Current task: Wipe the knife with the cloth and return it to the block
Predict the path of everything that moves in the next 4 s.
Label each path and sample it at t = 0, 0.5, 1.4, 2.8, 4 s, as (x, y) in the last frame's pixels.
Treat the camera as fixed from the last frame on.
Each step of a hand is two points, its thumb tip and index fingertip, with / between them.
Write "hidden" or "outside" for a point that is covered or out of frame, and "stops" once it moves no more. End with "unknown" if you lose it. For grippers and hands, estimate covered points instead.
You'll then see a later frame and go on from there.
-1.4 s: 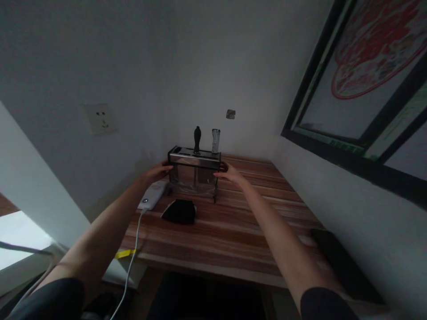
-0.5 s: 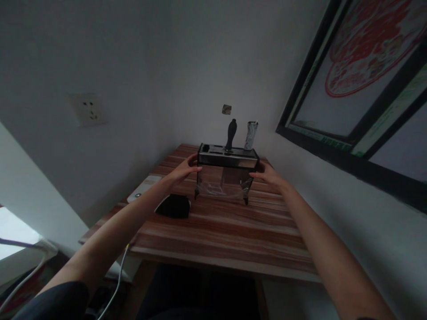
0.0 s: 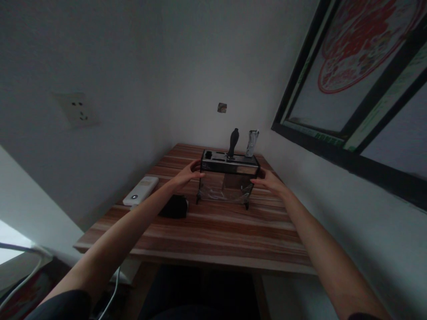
black and white cloth: (174, 207) (174, 207) (174, 207) (177, 215) (220, 227)
left hand: (205, 175)/(206, 160) (205, 175)/(206, 161) (203, 177)/(204, 159) (180, 213)/(186, 204) (215, 218)/(219, 213)
right hand: (249, 181)/(247, 167) (250, 183)/(247, 168) (250, 183)/(248, 169) (249, 215)/(246, 215) (232, 216)/(229, 209)

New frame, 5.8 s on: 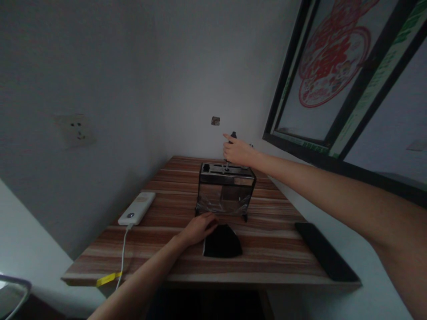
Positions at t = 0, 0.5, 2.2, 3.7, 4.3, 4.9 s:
black-handled sharpening steel: (228, 164) (235, 141) (235, 237) (221, 244) stops
right hand: (228, 154)/(227, 162) (238, 122)/(238, 133) (241, 266)/(237, 263) (228, 273)/(224, 278) (227, 273)/(224, 281) (226, 274)/(222, 276)

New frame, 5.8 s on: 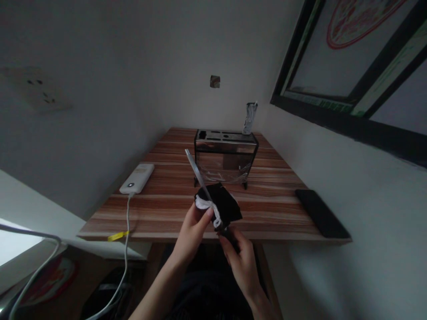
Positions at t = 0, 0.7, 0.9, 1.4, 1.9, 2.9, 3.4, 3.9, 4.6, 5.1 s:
black and white cloth: (218, 205) (221, 212) (223, 211) (223, 211) (219, 209) (204, 190) (181, 161) (176, 157) (180, 162) (212, 194)
left hand: (211, 207)/(211, 197) (228, 224)/(224, 214) (230, 224)/(227, 213) (230, 223)/(229, 219) (227, 219)/(223, 212) (210, 195)/(208, 190) (186, 164)/(186, 163) (179, 158)/(178, 157) (183, 166)/(183, 164) (219, 201)/(215, 195)
right hand: (220, 235)/(216, 234) (223, 235)/(220, 234) (224, 234)/(221, 234) (224, 234)/(220, 231) (223, 234)/(220, 230) (220, 237)/(216, 233) (220, 238)/(217, 233) (218, 234)/(214, 229) (216, 234)/(212, 230) (220, 228)/(216, 225)

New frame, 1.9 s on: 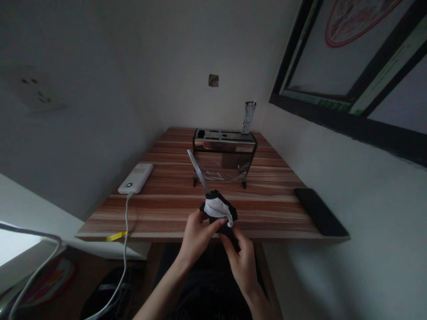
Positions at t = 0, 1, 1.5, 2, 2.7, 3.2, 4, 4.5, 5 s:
black and white cloth: (219, 209) (203, 190) (180, 161) (175, 157) (179, 162) (211, 194) (219, 204) (217, 201) (200, 176)
black-handled sharpening steel: (216, 209) (212, 212) (210, 210) (207, 207) (207, 207) (213, 199) (215, 201) (219, 204) (218, 211)
left hand: (226, 219)/(222, 211) (210, 195)/(207, 190) (185, 164)/(185, 163) (177, 159)/(176, 157) (182, 166)/(182, 164) (218, 201)/(215, 194) (227, 215)/(220, 204) (224, 207)/(219, 197) (208, 181)/(203, 177)

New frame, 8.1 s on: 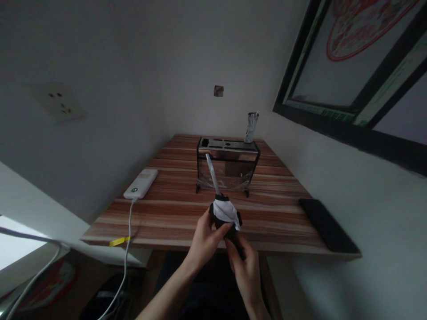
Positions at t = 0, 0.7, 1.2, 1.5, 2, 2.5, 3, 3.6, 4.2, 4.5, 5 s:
black and white cloth: (225, 213) (225, 214) (223, 214) (223, 212) (221, 210) (201, 184) (179, 167) (179, 166) (223, 206) (225, 208) (220, 209)
black-handled sharpening steel: (223, 209) (223, 211) (222, 212) (221, 211) (220, 209) (216, 215) (210, 215) (213, 212) (222, 207) (222, 205) (218, 208)
left hand: (232, 223)/(227, 212) (233, 226)/(228, 211) (230, 222)/(227, 211) (231, 222)/(227, 212) (230, 218)/(225, 209) (209, 189)/(207, 183) (183, 166)/(182, 162) (182, 166)/(181, 163) (231, 213)/(229, 205) (236, 221)/(228, 206) (229, 216)/(223, 206)

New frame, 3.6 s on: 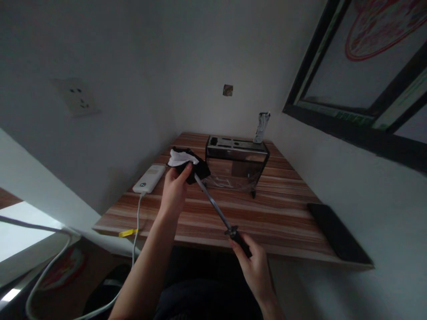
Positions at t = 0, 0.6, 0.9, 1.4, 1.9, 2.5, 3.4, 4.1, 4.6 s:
black and white cloth: (188, 164) (230, 206) (232, 207) (227, 208) (211, 188) (195, 165) (191, 165) (222, 199) (233, 205)
black-handled sharpening steel: (219, 212) (228, 207) (228, 205) (224, 207) (223, 213) (224, 215) (221, 216) (225, 205) (230, 200)
left hand: (191, 164)/(190, 161) (238, 213)/(235, 205) (242, 221)/(235, 206) (236, 216)/(229, 206) (219, 195)/(215, 186) (201, 168)/(197, 164) (195, 168)/(194, 167) (230, 205)/(227, 198) (241, 218)/(235, 204)
right hand: (231, 240)/(226, 235) (236, 234)/(232, 228) (237, 234)/(232, 229) (234, 236)/(230, 231) (234, 241)/(228, 237) (236, 245)/(232, 238) (233, 247)/(228, 241) (232, 234)/(228, 230) (236, 230)/(232, 227)

